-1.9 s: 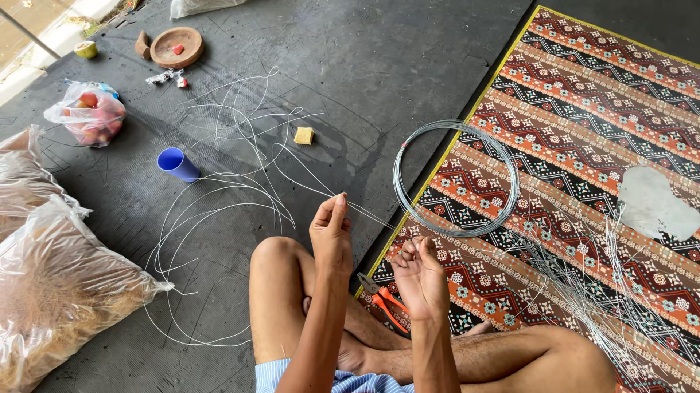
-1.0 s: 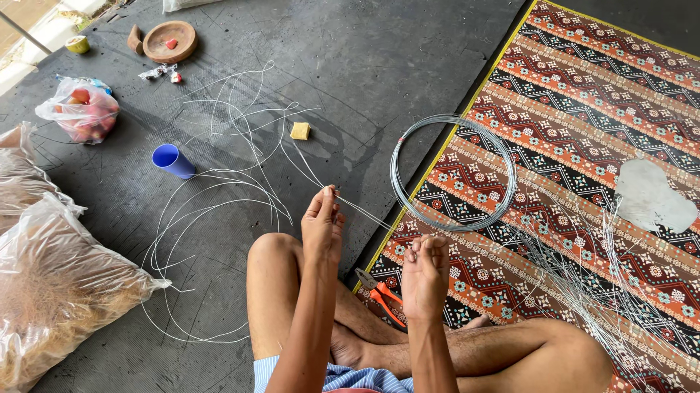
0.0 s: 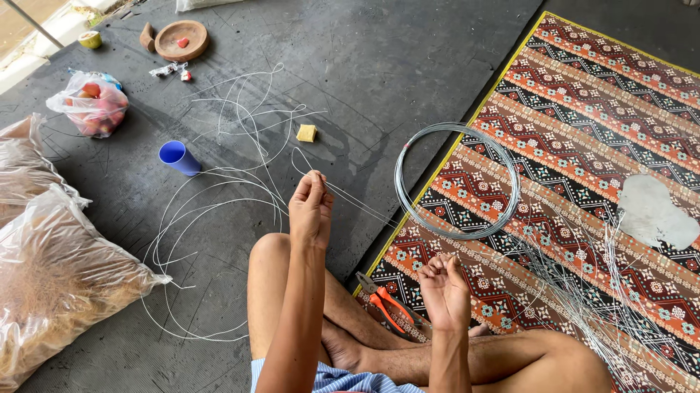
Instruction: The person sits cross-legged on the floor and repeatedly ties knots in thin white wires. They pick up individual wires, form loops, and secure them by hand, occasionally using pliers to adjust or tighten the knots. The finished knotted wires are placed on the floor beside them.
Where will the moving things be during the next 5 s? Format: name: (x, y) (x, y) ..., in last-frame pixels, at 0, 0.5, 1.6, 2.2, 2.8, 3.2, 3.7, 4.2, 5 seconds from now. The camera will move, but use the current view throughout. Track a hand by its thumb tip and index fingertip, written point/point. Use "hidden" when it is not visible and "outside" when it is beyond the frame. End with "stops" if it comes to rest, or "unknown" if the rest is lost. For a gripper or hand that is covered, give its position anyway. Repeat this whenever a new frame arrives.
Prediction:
thin white wire: (345, 196) (344, 207) (333, 208) (333, 203) (335, 196) (328, 184) (397, 230) stops
left hand: (315, 174)/(320, 176) (316, 181)/(326, 184) (293, 184)/(299, 176) (305, 175)/(304, 169) (315, 167)/(313, 166) (325, 169)/(320, 172) (402, 221)/(398, 219) (401, 226)/(393, 226) (396, 226)/(389, 227)
right hand: (455, 255)/(452, 259) (465, 263)/(469, 265) (469, 269)/(472, 267) (470, 273)/(474, 271) (475, 273)/(475, 275) (462, 304)/(471, 279) (414, 237)/(404, 236) (395, 234)/(392, 234) (388, 235)/(389, 235)

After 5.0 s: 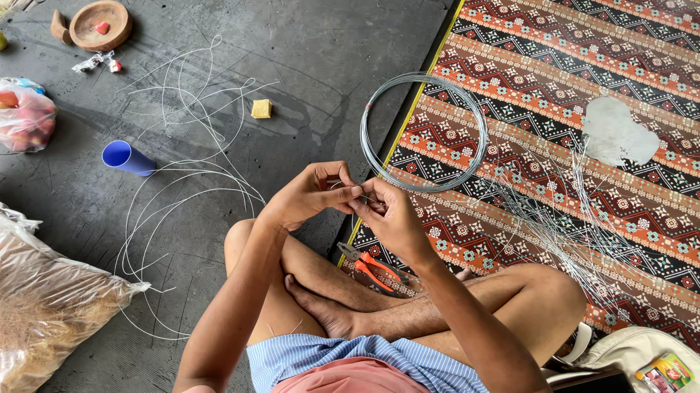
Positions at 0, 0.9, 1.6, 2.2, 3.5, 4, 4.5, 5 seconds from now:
thin white wire: (359, 199) (358, 200) (359, 204) (361, 218) (365, 229) (367, 216) (366, 220) (365, 224)
left hand: (357, 191)/(350, 194) (351, 193)/(351, 194) (338, 182)/(351, 187) (342, 194)/(351, 188) (338, 191)/(336, 169) (366, 224)/(365, 214) (364, 230)/(363, 232) (359, 228)/(364, 219)
right hand: (351, 202)/(352, 202) (356, 203)/(351, 209) (358, 207)/(357, 216) (358, 220)/(357, 230) (361, 230)/(362, 241) (369, 211)/(369, 220) (377, 206)/(369, 211) (374, 201)/(369, 207)

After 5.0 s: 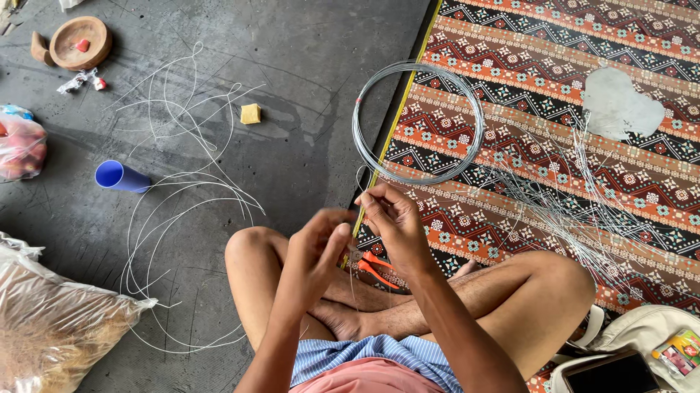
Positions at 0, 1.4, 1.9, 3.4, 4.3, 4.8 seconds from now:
thin white wire: (355, 224) (349, 210) (348, 206) (350, 191) (332, 211) (355, 212)
left hand: (349, 229)/(354, 219) (347, 186)/(339, 182) (342, 180)/(341, 183) (349, 189)/(345, 188) (252, 271)/(260, 276) (167, 260)/(190, 260)
right hand: (363, 200)/(359, 206) (357, 204)/(358, 198) (354, 211)/(357, 209) (350, 198)/(349, 196) (414, 150)/(416, 151) (379, 176)/(382, 180)

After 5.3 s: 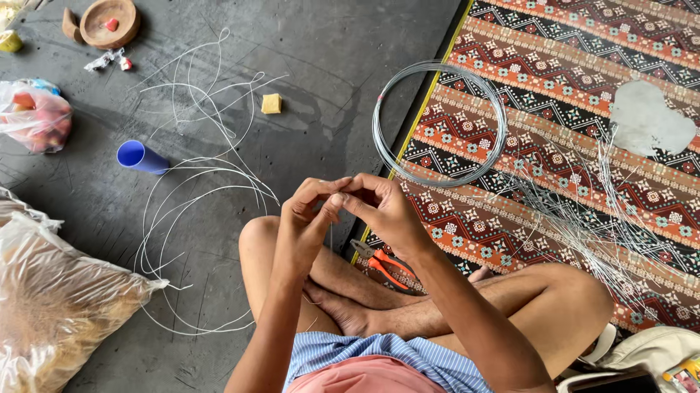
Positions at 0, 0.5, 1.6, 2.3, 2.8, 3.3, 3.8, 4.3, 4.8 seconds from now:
thin white wire: (332, 216) (336, 221) (348, 176) (189, 123) (264, 99) (269, 127) stops
thin white wire: hidden hidden hidden hidden hidden (197, 172) (187, 172) (136, 214) (278, 244)
left hand: (342, 197)/(348, 185) (338, 193)/(339, 197) (262, 199)/(264, 207) (165, 139)/(171, 149) (207, 120)/(192, 116) (251, 185)/(250, 187) (196, 189)/(198, 187) (143, 236)/(150, 234) (284, 251)/(286, 240)
right hand: (340, 199)/(334, 197) (340, 195)/(345, 197) (452, 147)/(462, 151) (462, 187)/(459, 183) (426, 219)/(424, 216) (405, 233)/(404, 229) (408, 241)/(408, 239) (385, 242)/(382, 243) (318, 252)/(309, 250)

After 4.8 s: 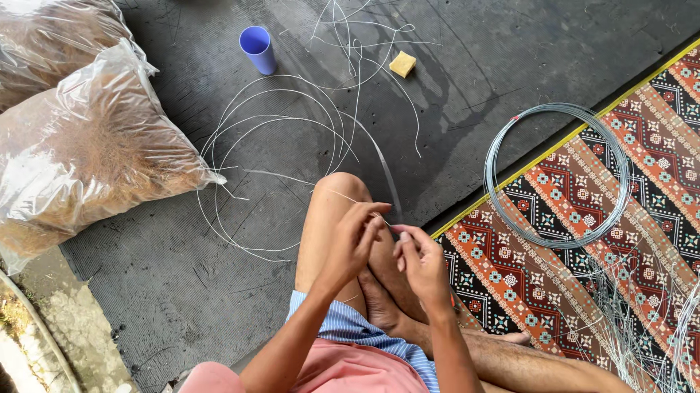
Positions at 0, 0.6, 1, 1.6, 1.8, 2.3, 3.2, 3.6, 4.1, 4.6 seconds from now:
thin white wire: (366, 207) (382, 113) (372, 120) stops
thin white wire: (235, 109) (235, 109) (294, 86) (276, 115) (315, 157) (445, 184) (442, 172) (473, 200) (457, 201) (465, 194)
left hand: (376, 220)/(382, 210) (318, 186)/(317, 178) (314, 173)/(309, 171) (259, 170)/(266, 170) (254, 187)/(265, 191) (346, 179)/(349, 182) (365, 172)/(375, 180) (410, 189)/(419, 197) (410, 172)/(416, 189) (413, 182)/(421, 196)
right hand: (401, 236)/(391, 228) (446, 164)/(446, 152) (399, 249)/(393, 243) (403, 241)/(397, 235) (440, 226)/(453, 203) (492, 237)/(475, 241) (511, 291)/(500, 281) (483, 280)/(468, 277) (454, 286)/(441, 286) (449, 281)/(461, 268)

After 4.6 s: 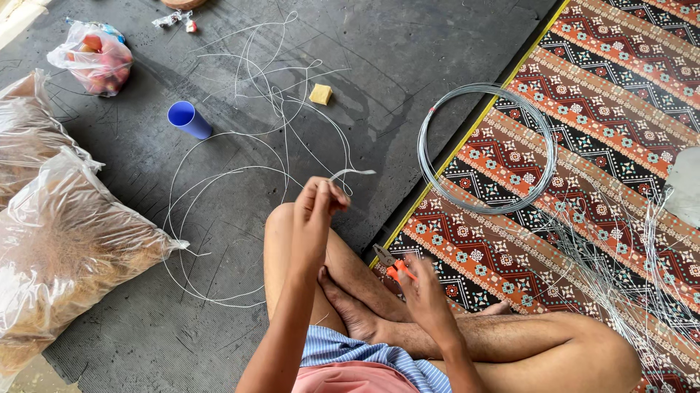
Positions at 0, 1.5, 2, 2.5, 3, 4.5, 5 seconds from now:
thin white wire: (341, 180) (395, 224) (388, 233) (372, 227) (389, 213) (411, 232) (418, 239)
left hand: (324, 184)/(337, 195) (390, 225)/(390, 216) (393, 215)/(408, 200) (377, 214)/(385, 203) (393, 199)/(408, 191) (412, 203)/(420, 210) (408, 231)/(409, 243)
right hand: (399, 266)/(410, 251) (398, 224)/(391, 225) (387, 243)/(381, 248) (375, 233)/(374, 245) (388, 214)/(378, 218) (422, 198)/(426, 205) (458, 185)/(452, 191)

